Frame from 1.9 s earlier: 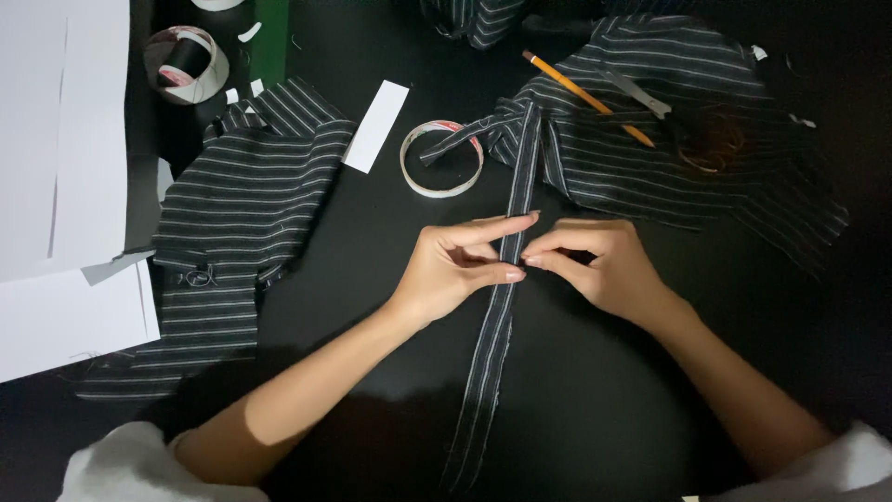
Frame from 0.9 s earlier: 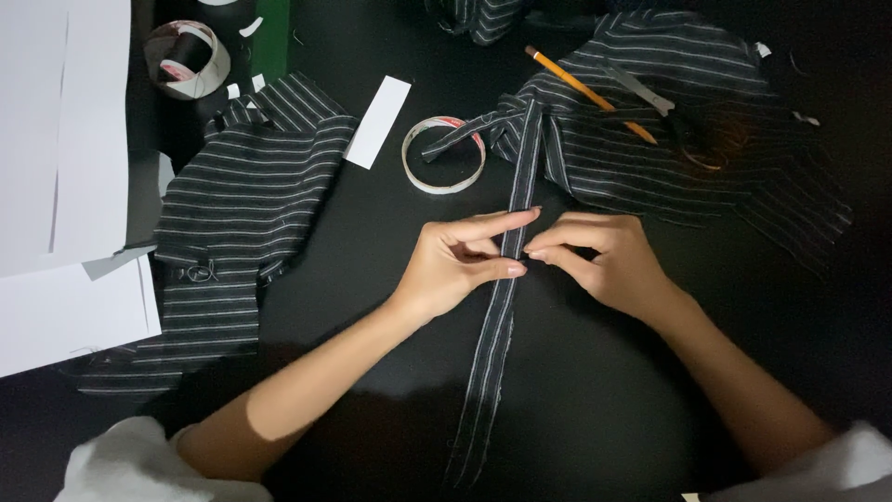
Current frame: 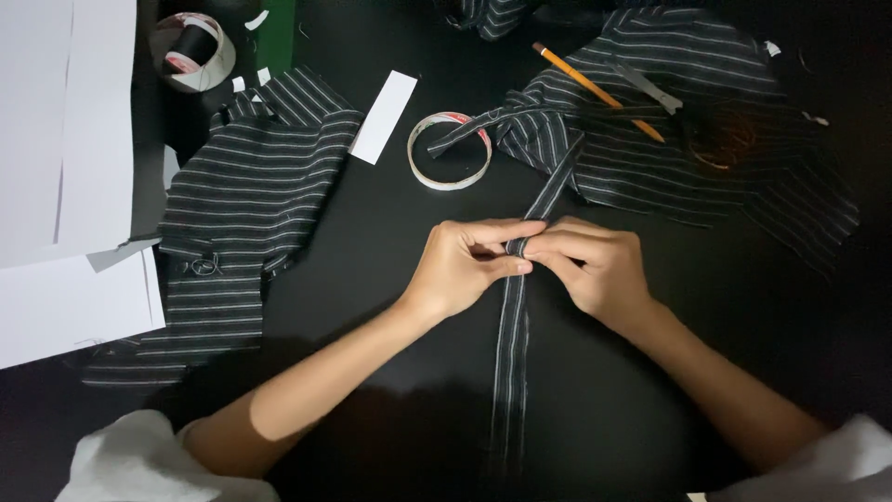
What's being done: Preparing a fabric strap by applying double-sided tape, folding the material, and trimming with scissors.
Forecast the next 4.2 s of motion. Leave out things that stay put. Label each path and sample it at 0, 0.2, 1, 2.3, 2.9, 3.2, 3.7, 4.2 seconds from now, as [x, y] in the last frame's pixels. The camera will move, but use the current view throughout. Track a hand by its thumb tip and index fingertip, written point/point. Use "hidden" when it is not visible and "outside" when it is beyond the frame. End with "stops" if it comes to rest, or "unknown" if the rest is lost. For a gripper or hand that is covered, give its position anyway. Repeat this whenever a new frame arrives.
left hand: [534, 269]/[535, 223] [537, 260]/[535, 209] [532, 268]/[531, 213] [525, 266]/[540, 208] [526, 266]/[542, 207] [522, 265]/[541, 205] [525, 266]/[548, 209] [522, 267]/[531, 209]
right hand: [531, 248]/[520, 250] [530, 242]/[522, 235] [538, 240]/[539, 222] [556, 256]/[550, 248] [549, 270]/[566, 285] [544, 270]/[562, 286] [540, 269]/[558, 283] [531, 259]/[543, 273]

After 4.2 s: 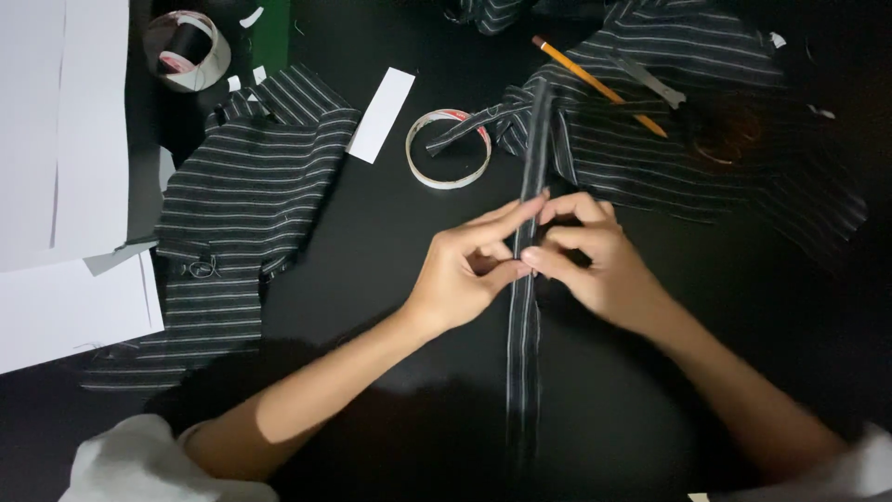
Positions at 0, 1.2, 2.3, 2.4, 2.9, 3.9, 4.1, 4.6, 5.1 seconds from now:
black pinstriped fabric strap: [524, 279] [527, 293] [529, 272] [527, 269] [519, 269] [512, 283] [512, 272] [508, 263] [509, 255]
sewing needle with thread: hidden hidden hidden hidden [574, 195] hidden hidden hidden [531, 255]
left hand: [522, 266]/[531, 208] [549, 281]/[557, 206] [536, 264]/[533, 191] [536, 261]/[526, 181] [525, 248]/[524, 188] [523, 265]/[526, 181] [504, 213]/[519, 186] [505, 254]/[507, 282] [507, 253]/[508, 260]
right hand: [531, 258]/[543, 272] [541, 247]/[526, 257] [574, 197]/[565, 201] [571, 198]/[564, 200] [568, 211]/[563, 179] [531, 271]/[535, 272] [550, 276]/[543, 277] [551, 250]/[551, 252] [543, 259]/[540, 260]

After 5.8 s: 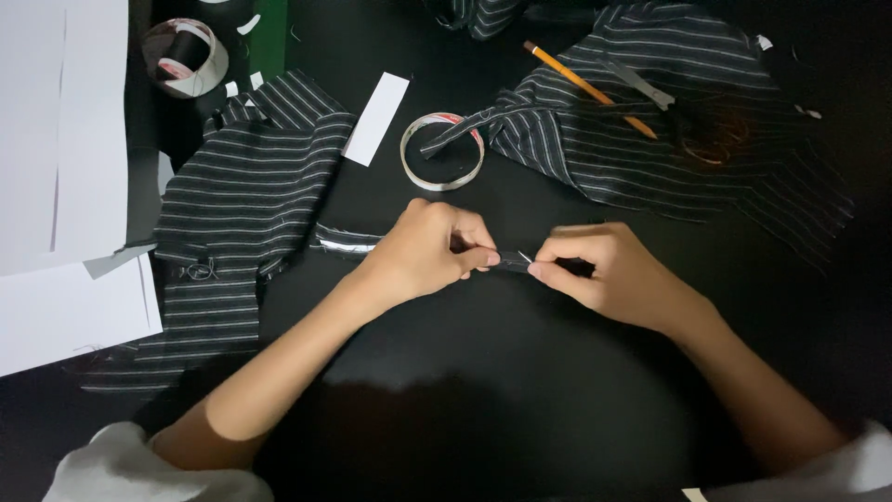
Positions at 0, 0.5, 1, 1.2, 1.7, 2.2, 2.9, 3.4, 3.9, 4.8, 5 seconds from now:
black pinstriped fabric strap: [502, 259] [502, 249] [501, 246] [500, 241] [498, 248] [497, 253] [505, 235] [507, 238] [508, 238] [509, 253] [503, 251]
sewing needle with thread: [525, 257] [524, 252] [519, 229] [521, 229] [527, 235] hidden hidden hidden hidden hidden hidden
left hand: [492, 256]/[492, 261] [496, 240]/[490, 262] [514, 235]/[496, 264] [511, 241]/[509, 246] [509, 265]/[512, 254] [513, 273]/[518, 260] [502, 250]/[503, 246] [497, 250]/[503, 247] [496, 247]/[501, 247] [503, 238]/[504, 249] [509, 251]/[516, 238]
right hand: [530, 265]/[551, 284] [533, 262]/[548, 281] [528, 237]/[530, 258] [520, 253]/[530, 266] [533, 247]/[539, 226] [576, 205]/[562, 218] [539, 228]/[538, 223] [562, 220]/[542, 231] [562, 227]/[540, 232] [544, 238]/[530, 241] [558, 229]/[538, 236]

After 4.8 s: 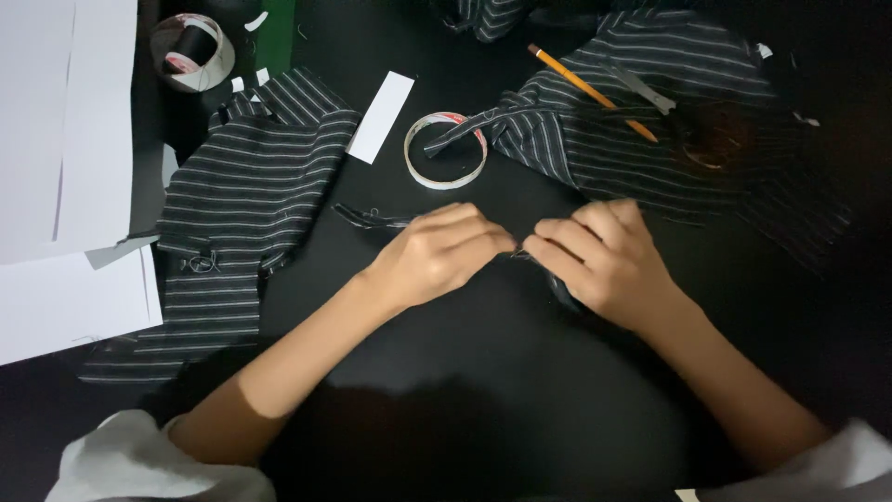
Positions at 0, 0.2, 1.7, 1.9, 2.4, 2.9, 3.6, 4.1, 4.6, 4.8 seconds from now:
black pinstriped fabric strap: [513, 251] [504, 248] [512, 263] [511, 266] [512, 258] [495, 243] [499, 245] [496, 246] [477, 237] [477, 237]
left hand: [508, 235]/[508, 246] [512, 249]/[519, 236] [513, 255]/[494, 269] [513, 257]/[484, 277] [510, 253]/[517, 267] [490, 245]/[482, 268] [492, 245]/[496, 265] [483, 242]/[487, 244] [500, 232]/[502, 225] [504, 223]/[500, 234]
right hand: [548, 237]/[533, 241] [561, 229]/[540, 236] [546, 239]/[529, 250] [537, 259]/[527, 264] [539, 250]/[524, 243] [691, 161]/[665, 148] [521, 236]/[517, 239] [538, 222]/[535, 225] [584, 180]/[586, 169] [696, 140]/[705, 110]

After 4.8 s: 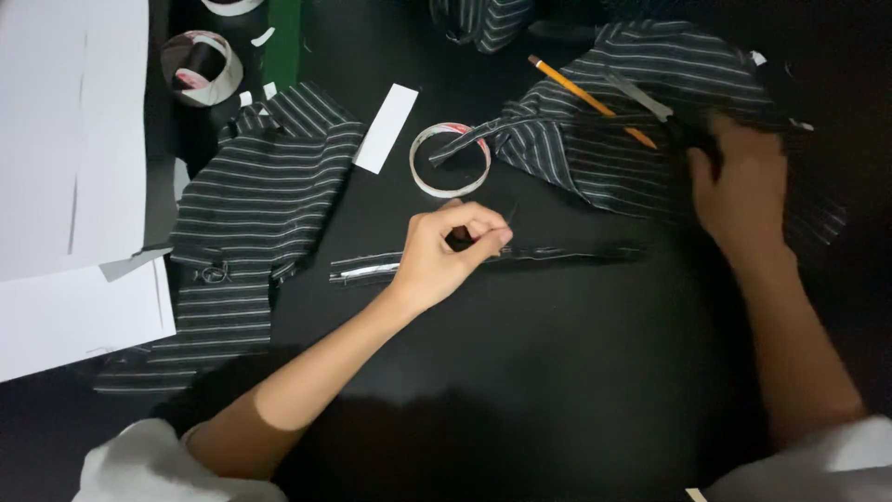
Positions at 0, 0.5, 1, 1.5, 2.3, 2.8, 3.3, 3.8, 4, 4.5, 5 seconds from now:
sewing needle with thread: [510, 218] [491, 199] [489, 196] [492, 197] [490, 200] hidden hidden hidden hidden hidden hidden
scissors with amber handles: [673, 121] [723, 102] [618, 233] [604, 245] [602, 183] stops
left hand: [509, 233]/[506, 243] [498, 219]/[501, 225] [492, 214]/[501, 208] [493, 215]/[502, 210] [487, 210]/[497, 216] [538, 261]/[523, 263] [555, 270]/[554, 246] [533, 255]/[524, 217] [529, 255]/[534, 252] [509, 240]/[513, 241] [508, 246]/[512, 247]
right hand: [694, 149]/[702, 120] [749, 140]/[743, 113] [633, 283]/[619, 229] [625, 287]/[606, 238] [638, 202]/[631, 164] [564, 238]/[562, 240] [555, 254]/[552, 253] [543, 253]/[533, 280] [535, 264]/[531, 292] [645, 54]/[590, 8] [606, 18]/[600, 25]

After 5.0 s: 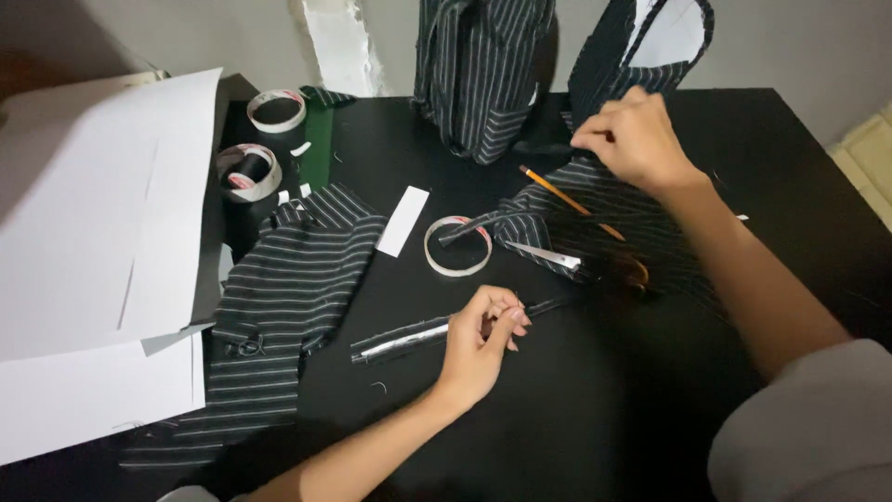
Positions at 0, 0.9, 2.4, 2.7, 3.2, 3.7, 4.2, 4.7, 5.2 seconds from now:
sewing needle with thread: hidden [497, 250] [531, 268] [525, 279] [525, 281] [528, 278] [526, 276] [527, 276] [542, 282]
left hand: [518, 310]/[521, 311] [506, 259]/[510, 256] [538, 282]/[543, 284] [523, 269]/[527, 278] [524, 276]/[535, 282] [533, 282]/[537, 287] [528, 279]/[536, 285] [529, 279]/[536, 285] [545, 291]/[546, 287]
right hand: [577, 137]/[573, 141] [547, 260]/[540, 260] [575, 247]/[562, 238] [593, 229]/[583, 219] [601, 221]/[592, 215] [571, 323]/[566, 162] [551, 282]/[549, 288] [589, 257]/[572, 257] [594, 258]/[593, 244]

